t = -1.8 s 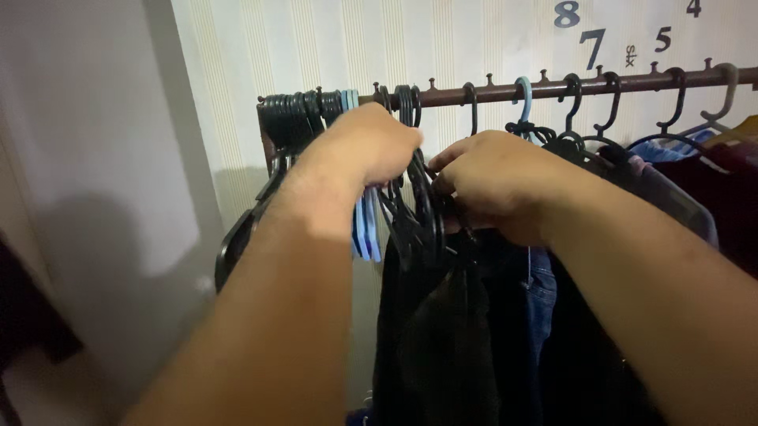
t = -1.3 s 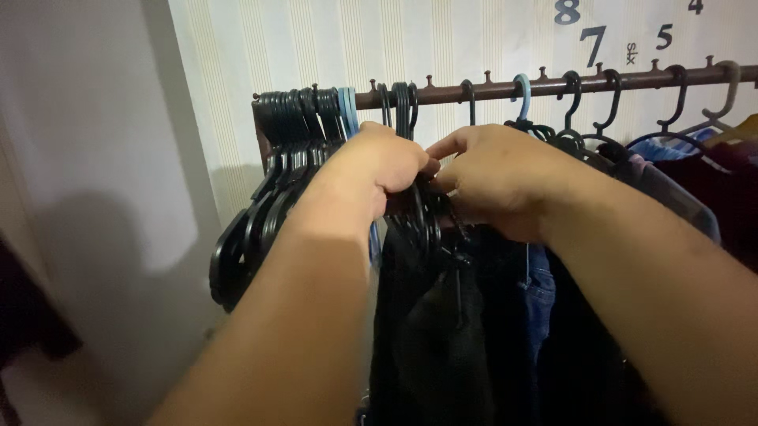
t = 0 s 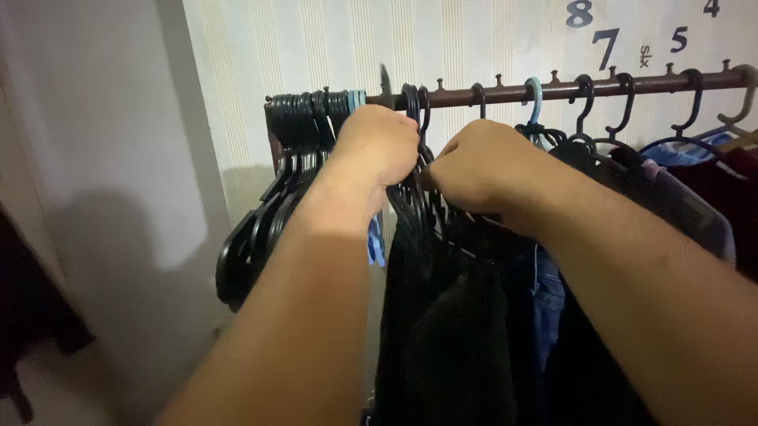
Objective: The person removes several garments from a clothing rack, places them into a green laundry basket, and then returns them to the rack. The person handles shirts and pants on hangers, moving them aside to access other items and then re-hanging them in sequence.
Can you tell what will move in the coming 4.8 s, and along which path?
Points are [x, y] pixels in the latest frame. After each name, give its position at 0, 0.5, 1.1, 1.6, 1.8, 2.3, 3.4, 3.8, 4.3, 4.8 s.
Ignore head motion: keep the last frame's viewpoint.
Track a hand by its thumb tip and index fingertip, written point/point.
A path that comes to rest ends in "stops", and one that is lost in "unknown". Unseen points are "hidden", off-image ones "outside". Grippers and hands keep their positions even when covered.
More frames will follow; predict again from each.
empty black plastic hanger: [400, 199] [379, 192] [389, 197] [379, 185] [369, 181] [380, 191] [380, 207] stops
bunch of empty black hangers: [419, 195] [422, 186] [415, 193] [414, 196] [403, 167] [408, 162] [426, 177] [417, 175] [397, 188] [384, 201]
left hand: [410, 137]/[418, 137] [383, 143]/[382, 143] [389, 153]/[387, 161] [377, 140]/[371, 146] [368, 135]/[363, 136] [381, 144]/[378, 145] [413, 125]/[423, 126] [405, 121]/[411, 120] [391, 125]/[400, 129] [382, 137]/[386, 140]
right hand: [429, 185]/[441, 197] [429, 186]/[436, 183] [410, 178]/[430, 163] [397, 194]/[419, 153] [412, 186]/[426, 158] [414, 176]/[432, 174] [393, 154]/[410, 123] [389, 134]/[395, 131] [405, 142]/[398, 152] [399, 145]/[399, 162]

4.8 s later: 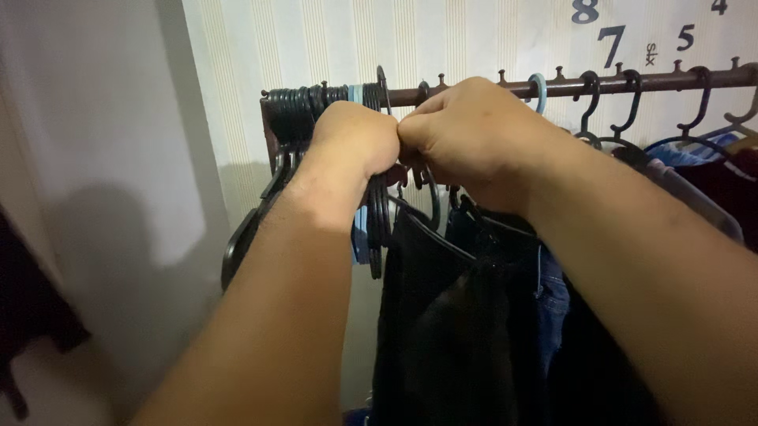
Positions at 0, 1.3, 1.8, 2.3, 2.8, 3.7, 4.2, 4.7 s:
bunch of empty black hangers: [381, 201] [390, 219] [365, 171] stops
left hand: [379, 132]/[383, 136] [363, 169]/[369, 169] [404, 158]/[382, 152] [377, 174]/[373, 177] [381, 182]/[379, 181] [419, 187]/[416, 177] [440, 165]/[434, 176] [454, 164]/[449, 177]
right hand: [397, 140]/[398, 159] [448, 160]/[441, 145] [448, 187]/[454, 187] [451, 205]/[463, 216] [436, 190]/[437, 194] [438, 196]/[445, 207] [448, 199]/[456, 199] [503, 199]/[498, 195]

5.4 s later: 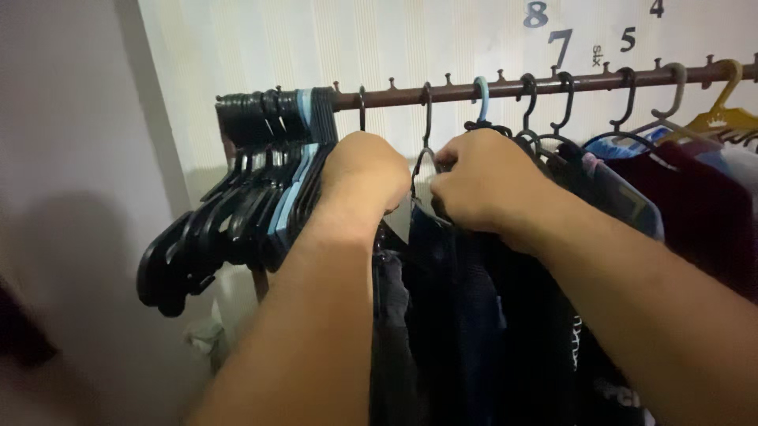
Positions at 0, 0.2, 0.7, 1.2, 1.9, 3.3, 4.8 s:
dark gray pants on black ring hanger: [393, 325] [398, 323] [433, 313] hidden hidden hidden hidden
left hand: [388, 169]/[385, 173] [398, 173]/[395, 169] [487, 166]/[487, 161] [521, 171]/[491, 158] [707, 119]/[672, 78] outside outside
right hand: [442, 186]/[441, 170] [439, 185]/[450, 180] [520, 171]/[527, 152] [608, 155]/[615, 137] outside outside outside

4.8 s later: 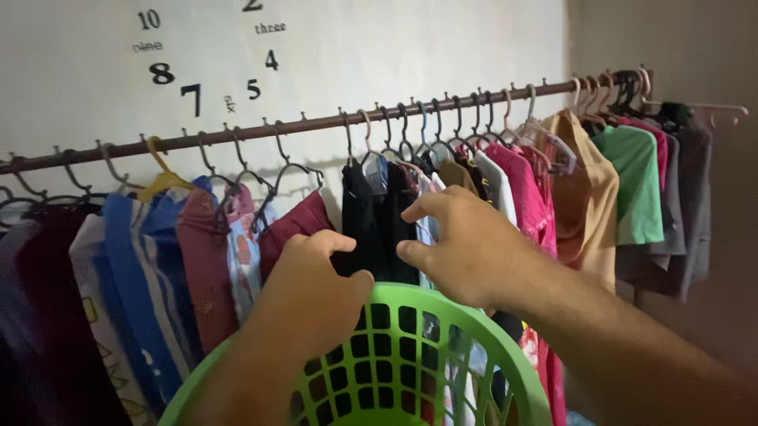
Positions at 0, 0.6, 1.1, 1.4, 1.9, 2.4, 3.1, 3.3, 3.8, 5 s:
black garment on black hanger: [359, 225] [359, 225] [359, 225] [359, 225] [352, 247] [354, 249] [356, 252] [354, 252] [350, 241] [314, 252]
left hand: [368, 277]/[343, 240] [357, 281]/[335, 249] [310, 282]/[287, 251] [291, 295]/[263, 261] [280, 305]/[255, 262] [276, 313]/[251, 266] [285, 274]/[259, 235] [282, 279]/[256, 243] [284, 291]/[255, 248] [293, 296]/[263, 252]
right hand: [399, 250]/[411, 218] [392, 244]/[403, 218] [336, 215]/[362, 186] [323, 211]/[342, 207] [322, 200]/[335, 209] [321, 190]/[335, 198] [331, 199]/[336, 204] [325, 197]/[332, 199] [333, 174]/[338, 181] [348, 156]/[348, 162]

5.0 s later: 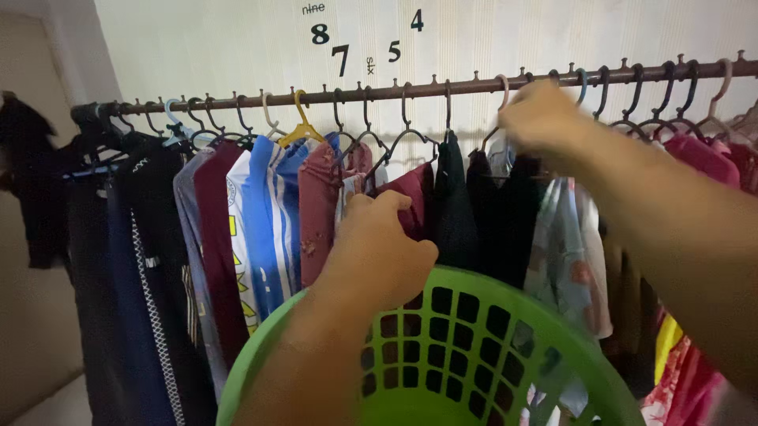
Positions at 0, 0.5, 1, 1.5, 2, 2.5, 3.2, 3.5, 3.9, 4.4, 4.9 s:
black garment on pink hanger: [500, 225] [499, 218] [494, 221] [496, 224] [495, 222] [489, 222] [479, 223] [489, 214] [473, 219] stops
left hand: [423, 251]/[400, 205] [443, 255]/[421, 208] [442, 263]/[419, 217] [432, 267]/[412, 217] [432, 272]/[411, 224] [430, 271]/[412, 225] [437, 274]/[415, 227] [432, 276]/[412, 228] [426, 279]/[407, 232] [412, 279]/[399, 235] [410, 283]/[397, 240]
right hand: [502, 122]/[500, 130] [509, 152]/[526, 175] [534, 170]/[537, 177] [489, 150]/[502, 170] [503, 163]/[517, 169] [497, 163]/[501, 175] [490, 166]/[489, 175] [484, 135]/[488, 124] [470, 151]/[472, 146] [443, 158]/[472, 142] [442, 142]/[471, 145]

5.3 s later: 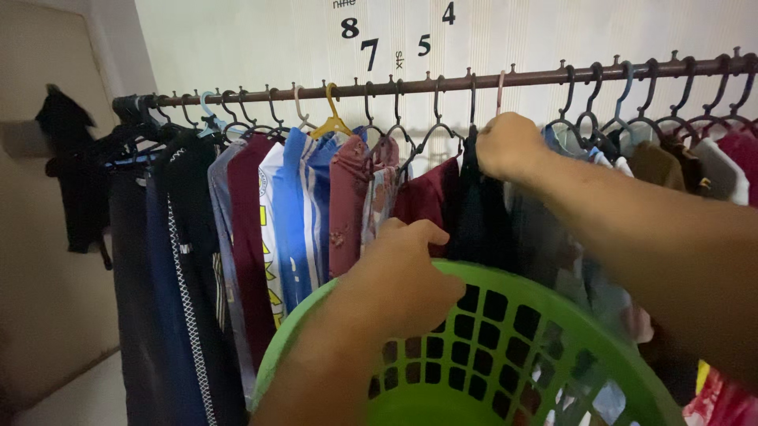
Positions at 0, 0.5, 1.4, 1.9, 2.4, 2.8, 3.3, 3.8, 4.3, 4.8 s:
black garment on pink hanger: [495, 219] [503, 222] [574, 178] stops
light blue floral garment on black hanger: [563, 263] [563, 263] [563, 263] [615, 273] [595, 273] [560, 258] [563, 250] [532, 249] [548, 258] [533, 265]
gray and pale pink garment on black hanger: [625, 280] [625, 280] [625, 280] [625, 280] [625, 280] [599, 261] [591, 259] [600, 252] [603, 256] [593, 243]
left hand: [453, 289]/[438, 243] [463, 250]/[432, 203] [609, 231]/[558, 183] [648, 188]/[613, 174] [615, 176]/[565, 163] [574, 171]/[558, 180] [579, 151]/[560, 159] [532, 174]/[512, 173] [556, 197]/[521, 186] [533, 207]/[526, 204]
right hand: [487, 142]/[487, 144] [489, 155]/[489, 142] [622, 170]/[619, 156] [679, 197]/[671, 175] [691, 191]/[682, 167] [637, 188]/[655, 209] [634, 198]/[642, 212] [644, 174]/[648, 197] [629, 186]/[640, 204] [632, 152]/[641, 174]

